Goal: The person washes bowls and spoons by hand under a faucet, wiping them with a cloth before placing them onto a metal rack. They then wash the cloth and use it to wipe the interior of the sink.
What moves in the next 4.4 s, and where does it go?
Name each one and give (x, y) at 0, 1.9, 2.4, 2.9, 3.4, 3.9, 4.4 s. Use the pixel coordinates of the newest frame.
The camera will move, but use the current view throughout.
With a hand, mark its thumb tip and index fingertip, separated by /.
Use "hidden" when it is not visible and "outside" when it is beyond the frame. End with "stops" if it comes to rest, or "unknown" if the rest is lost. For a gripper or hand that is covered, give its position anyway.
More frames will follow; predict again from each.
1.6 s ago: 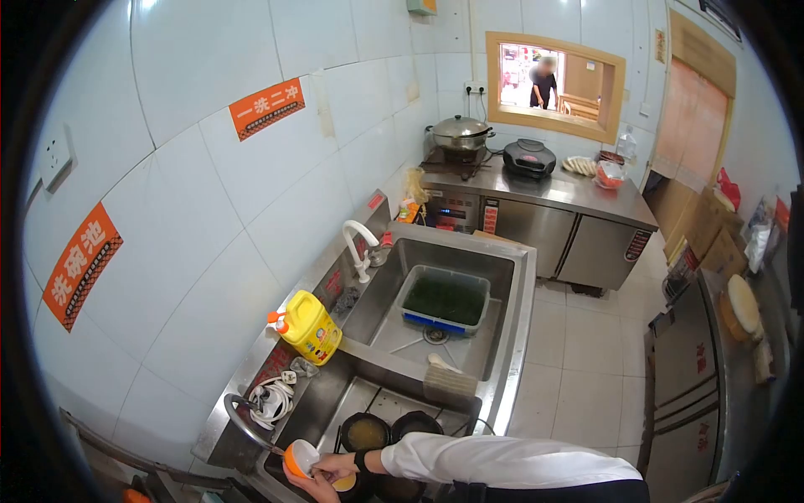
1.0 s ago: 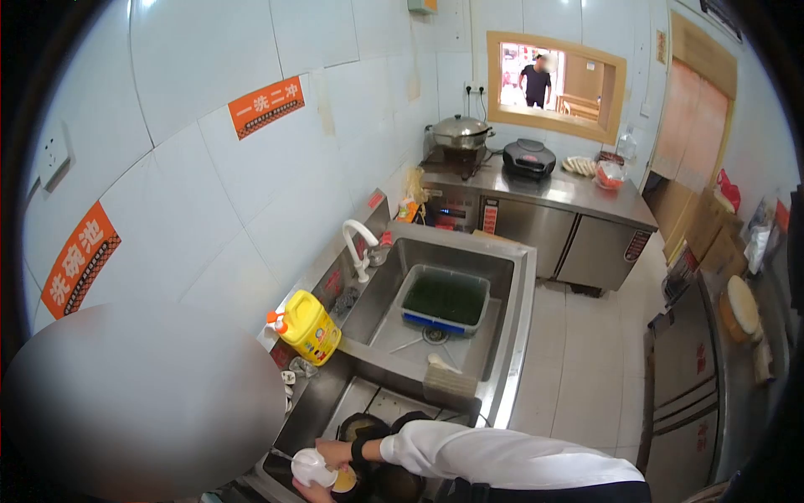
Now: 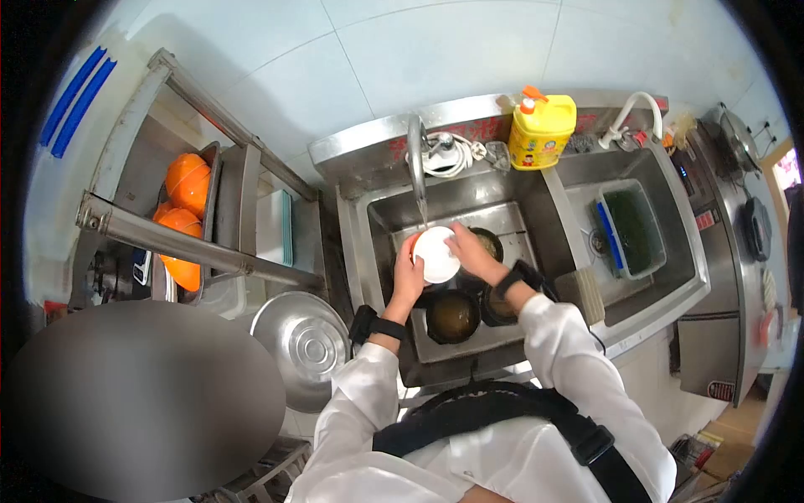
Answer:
orange bowl with white interior: (435, 254) (412, 239) (412, 232) (412, 245) (436, 243) (414, 295) (148, 328)
left hand: (418, 258)/(420, 236) (429, 271)/(418, 236) (427, 241)/(422, 226) (383, 244)/(387, 228) (427, 241)/(421, 234) (416, 318)/(407, 289) (170, 355)/(135, 344)
right hand: (446, 239)/(448, 229) (431, 241)/(433, 245) (417, 238)/(421, 222) (444, 231)/(432, 232) (435, 265)/(437, 260) (513, 316)/(511, 312) (539, 330)/(539, 329)

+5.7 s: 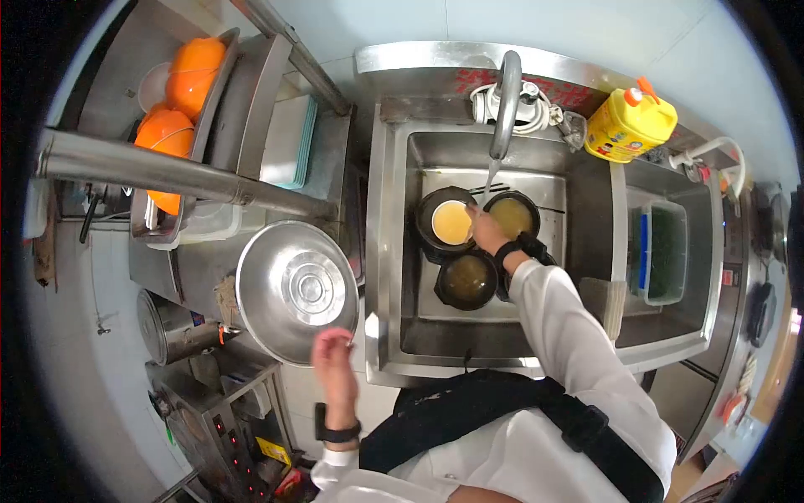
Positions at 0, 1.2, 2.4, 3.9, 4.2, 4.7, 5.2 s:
orange bowl with white interior: (156, 127) (156, 127) (151, 130) (139, 128) (150, 110) stops
orange bowl with white interior: (452, 223) (476, 217) (445, 219) (460, 197) (480, 183) (493, 212) (506, 214)
left hand: (342, 336)/(343, 335) (477, 236)/(483, 223) (101, 165)/(95, 154) (136, 161)/(125, 118) (117, 149)/(104, 137) (470, 249)/(494, 214) (509, 222)/(510, 196)
right hand: (471, 218)/(468, 211) (474, 248)/(464, 228) (456, 242)/(452, 233) (474, 221)/(477, 218) (484, 220)/(487, 219) (497, 235)/(497, 225) (503, 204)/(506, 191)

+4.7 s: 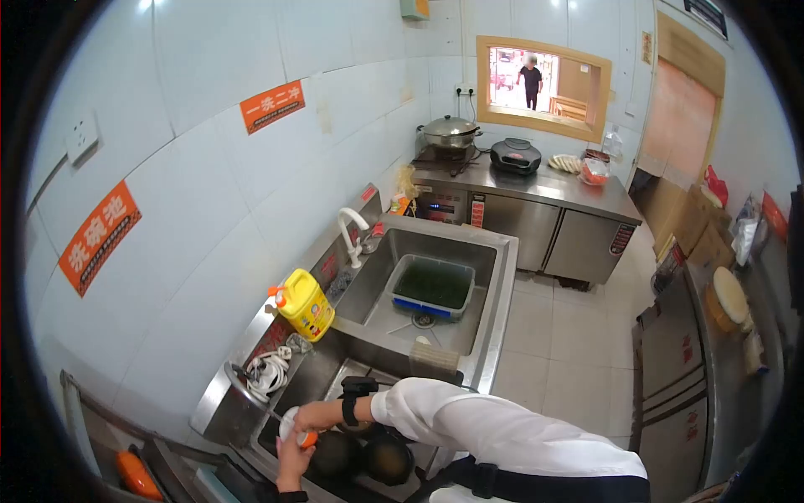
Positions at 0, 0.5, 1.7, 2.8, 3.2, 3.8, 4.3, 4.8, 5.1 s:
orange bowl with white interior: (298, 428) (309, 424) (305, 416) (296, 451) (303, 501) hidden hidden hidden hidden
left hand: (314, 450)/(300, 428) (312, 422)/(302, 413) (291, 420)/(299, 419) (280, 461)/(273, 455) outside/(286, 502) unknown
right hand: (313, 432)/(306, 429) (298, 420)/(294, 415) (304, 435)/(306, 430) (281, 377)/(270, 372) (399, 424)/(413, 422) (415, 422)/(426, 430) (433, 438)/(432, 435) (430, 440)/(424, 437) (426, 425)/(419, 421)

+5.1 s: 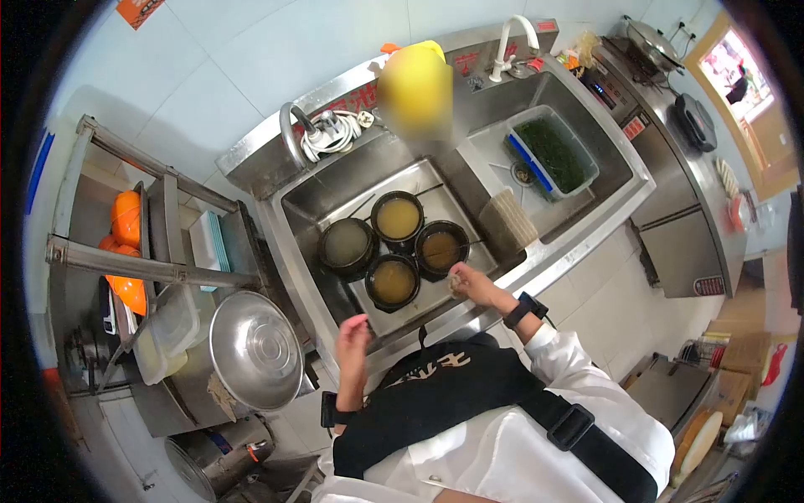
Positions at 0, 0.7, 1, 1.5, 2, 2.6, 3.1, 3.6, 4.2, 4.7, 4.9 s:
beige striped dishcloth: (507, 223) (507, 223) (507, 223) (507, 223) (508, 220) (506, 271) (533, 257) (532, 258) (520, 235) (368, 321) (366, 330)
small scouring pad: (457, 284) (396, 183) (384, 114) stops
left hand: (363, 329)/(361, 320) (378, 326)/(377, 318) (377, 324)/(376, 318) (377, 311)/(379, 304) (370, 340)/(373, 331) (384, 327)/(387, 319) (402, 294)/(403, 289) (395, 273)/(393, 274) (401, 283)/(405, 280) (369, 340)/(366, 328) (393, 328)/(383, 321)
right hand: (456, 282)/(453, 274) (395, 169)/(395, 167) (389, 137)/(391, 124) (535, 200)/(535, 194) (523, 210)/(529, 213) (530, 283)/(531, 272) (554, 239)/(558, 236) (521, 202)/(528, 202) (510, 235)/(503, 218) (514, 176)/(512, 172) (521, 205)/(524, 202)

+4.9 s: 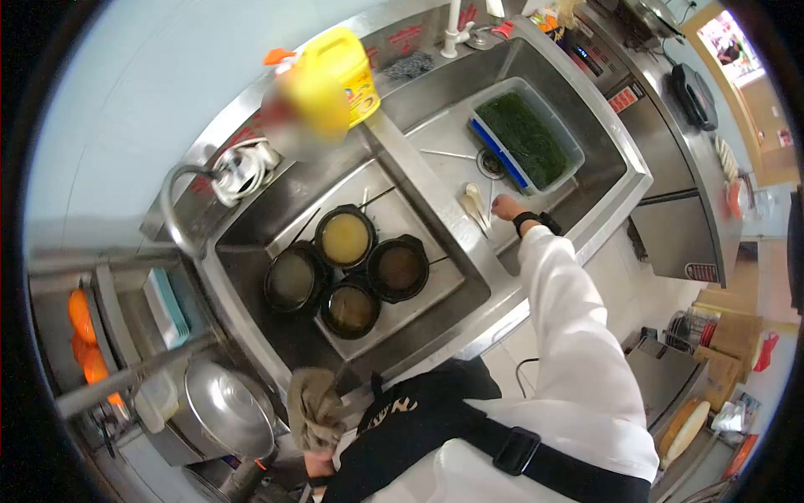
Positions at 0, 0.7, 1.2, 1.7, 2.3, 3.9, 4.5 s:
beige striped dishcloth: (314, 406) (337, 353) (326, 380) (311, 369) (250, 297) (235, 269) (223, 255)
bunch of cream soup spoons: (475, 207) (457, 214) (461, 156) (352, 248) (352, 255) stops
left hand: (334, 417)/(326, 404) (360, 356)/(344, 335) (342, 390)/(327, 368) (290, 407)/(299, 381) (230, 310)/(236, 286) (213, 284)/(223, 263) (210, 270)/(221, 249)
right hand: (488, 211)/(492, 206) (453, 230)/(459, 228) (455, 178)/(452, 174) (346, 255)/(347, 256) (242, 223)/(244, 208) (223, 251)/(227, 233) (220, 270)/(216, 246)

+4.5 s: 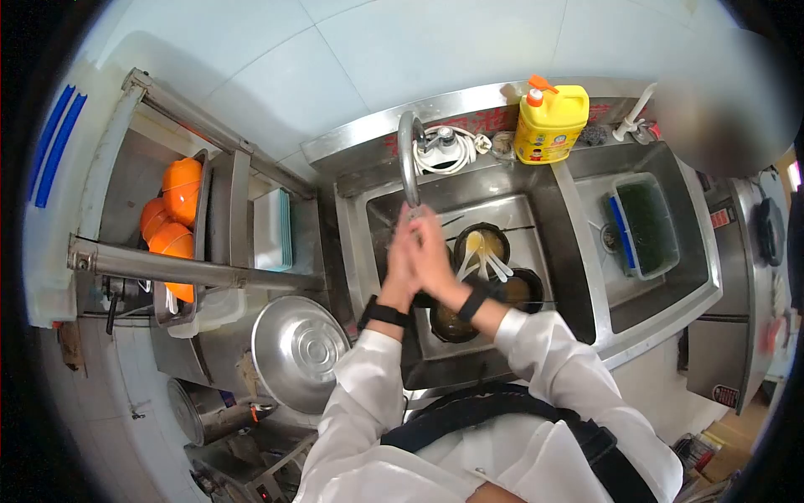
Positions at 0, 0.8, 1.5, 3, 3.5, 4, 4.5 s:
beige striped dishcloth: (416, 214) (444, 255) (438, 334) (445, 322) (544, 224) (538, 123) (556, 127)
left hand: (401, 220)/(411, 207) (428, 253)/(440, 239) (449, 302)/(452, 292) (422, 329)/(420, 299) (509, 199)/(534, 190) (542, 121)/(518, 105) (549, 132)/(533, 98)
right hand: (416, 225)/(419, 202) (440, 237)/(436, 241) (462, 323)/(460, 305) (456, 307)/(442, 297) (558, 92)/(552, 93) (523, 79)/(521, 82) (575, 119)/(567, 115)

